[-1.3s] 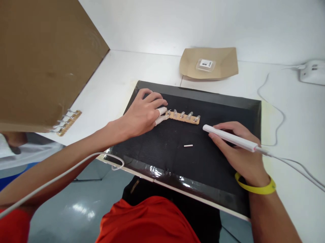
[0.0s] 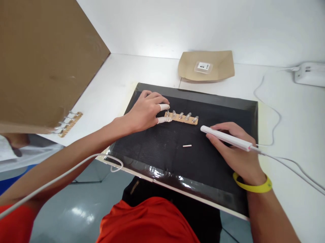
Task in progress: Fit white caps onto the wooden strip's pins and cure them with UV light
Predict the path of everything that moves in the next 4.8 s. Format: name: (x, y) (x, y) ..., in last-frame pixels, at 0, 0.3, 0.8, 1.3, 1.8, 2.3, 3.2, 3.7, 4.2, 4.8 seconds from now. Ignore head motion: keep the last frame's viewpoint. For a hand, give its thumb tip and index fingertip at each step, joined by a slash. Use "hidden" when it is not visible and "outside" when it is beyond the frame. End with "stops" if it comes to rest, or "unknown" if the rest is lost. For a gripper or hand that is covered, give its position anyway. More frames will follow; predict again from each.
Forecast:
white corded UV light pen: (226, 138) (227, 138) (226, 138) (236, 137) (232, 137) (233, 132) (231, 132) (230, 132) (232, 134) (234, 133)
left hand: (159, 113)/(168, 110) (159, 111)/(168, 111) (169, 117)/(170, 107) (156, 118)/(158, 98) (159, 87)/(162, 86) (158, 87)/(161, 85) (144, 74)/(156, 80) (152, 68)/(161, 73) (148, 67)/(159, 72) (136, 59)/(157, 74)
right hand: (208, 133)/(211, 130) (208, 133)/(211, 130) (209, 133)/(211, 130) (213, 132)/(218, 127) (210, 132)/(216, 127) (211, 129)/(220, 125) (211, 128)/(219, 123) (211, 128)/(218, 123) (212, 131)/(218, 126) (213, 131)/(220, 124)

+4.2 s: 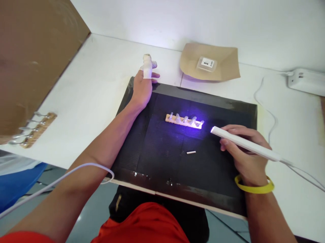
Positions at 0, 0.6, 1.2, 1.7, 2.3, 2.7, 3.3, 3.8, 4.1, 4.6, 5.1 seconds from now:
white corded UV light pen: (244, 143) (243, 141) (252, 146) (248, 142) (262, 104) (235, 95) (216, 89) (200, 86) (194, 86) (187, 86) (201, 87)
left hand: (146, 58)/(157, 64) (131, 46)/(155, 68) (138, 43)/(160, 71) (136, 44)/(158, 70) (136, 45)/(156, 69) (142, 49)/(156, 69) (148, 52)/(157, 70) (145, 50)/(156, 60) (145, 52)/(155, 58) (145, 60)/(147, 45) (144, 59)/(141, 45)
right hand: (220, 138)/(228, 133) (220, 137)/(228, 131) (225, 140)/(236, 134) (226, 141)/(234, 137) (237, 116)/(239, 111) (225, 106)/(227, 106) (209, 102)/(219, 101) (193, 100)/(198, 99) (186, 100)/(194, 97) (180, 99)/(188, 97) (191, 100)/(200, 97)

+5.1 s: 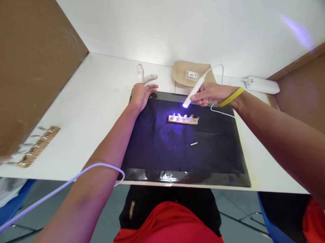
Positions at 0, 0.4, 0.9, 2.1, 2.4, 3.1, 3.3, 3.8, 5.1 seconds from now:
white corded UV light pen: (193, 92) (223, 101) (213, 145) (213, 141) (212, 141) (208, 142) (208, 143) (205, 144) (225, 135)
left hand: (145, 73)/(141, 63) (145, 67)/(154, 73) (148, 72)/(155, 78) (147, 69)/(155, 77) (145, 68)/(154, 74) (142, 67)/(154, 77) (144, 68)/(154, 78) (147, 68)/(155, 78) (149, 70)/(156, 79)
right hand: (188, 101)/(193, 99) (213, 106)/(217, 104) (202, 137)/(209, 137) (202, 135)/(206, 132) (201, 136)/(204, 132) (196, 138)/(198, 133) (196, 139)/(198, 134) (192, 141)/(195, 135) (210, 128)/(214, 124)

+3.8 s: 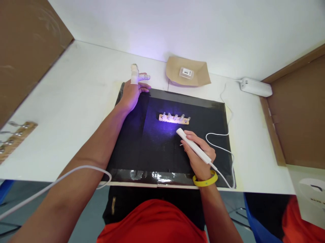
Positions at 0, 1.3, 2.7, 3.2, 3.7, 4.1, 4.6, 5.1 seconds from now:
white corded UV light pen: (193, 146) (215, 137) (219, 116) (223, 118) (223, 121) (226, 121) stops
left hand: (138, 62)/(147, 73) (139, 65)/(148, 75) (132, 62)/(144, 72) (131, 57)/(147, 71) (136, 63)/(145, 74) (133, 60)/(144, 73) (137, 61)/(145, 75) (133, 60)/(143, 74)
right hand: (181, 142)/(184, 136) (200, 130)/(205, 125) (198, 115)/(205, 115) (201, 118)/(209, 116) (203, 122)/(212, 119) (206, 122)/(214, 118) (206, 125)/(215, 120) (209, 124)/(216, 120)

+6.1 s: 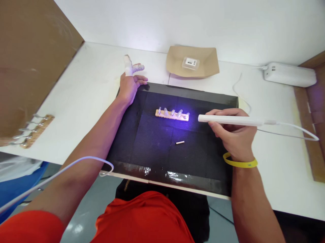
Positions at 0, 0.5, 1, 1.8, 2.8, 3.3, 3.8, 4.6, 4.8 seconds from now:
white corded UV light pen: (229, 119) (227, 120) (227, 121) (229, 120) (216, 125) (221, 122) (218, 140) (212, 140) (211, 142)
left hand: (128, 50)/(142, 67) (126, 50)/(142, 66) (128, 51)/(141, 68) (125, 51)/(141, 69) (142, 87)/(149, 86) (157, 107)/(154, 97) (156, 109)/(155, 98) (156, 77)/(154, 72) (158, 75)/(155, 69)
right hand: (206, 120)/(218, 116) (206, 121)/(217, 116) (206, 121)/(217, 117) (207, 121)/(219, 117) (206, 121)/(209, 118) (205, 118)/(212, 116) (208, 138)/(210, 131) (206, 137)/(208, 133) (204, 139)/(207, 135)

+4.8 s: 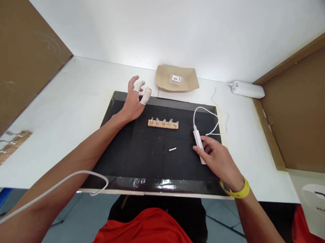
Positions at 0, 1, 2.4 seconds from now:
left hand: (150, 90)/(146, 84) (136, 80)/(138, 78) (134, 79)/(139, 81)
right hand: (193, 144)/(195, 140) (197, 144)/(199, 145) (177, 130)/(176, 128)

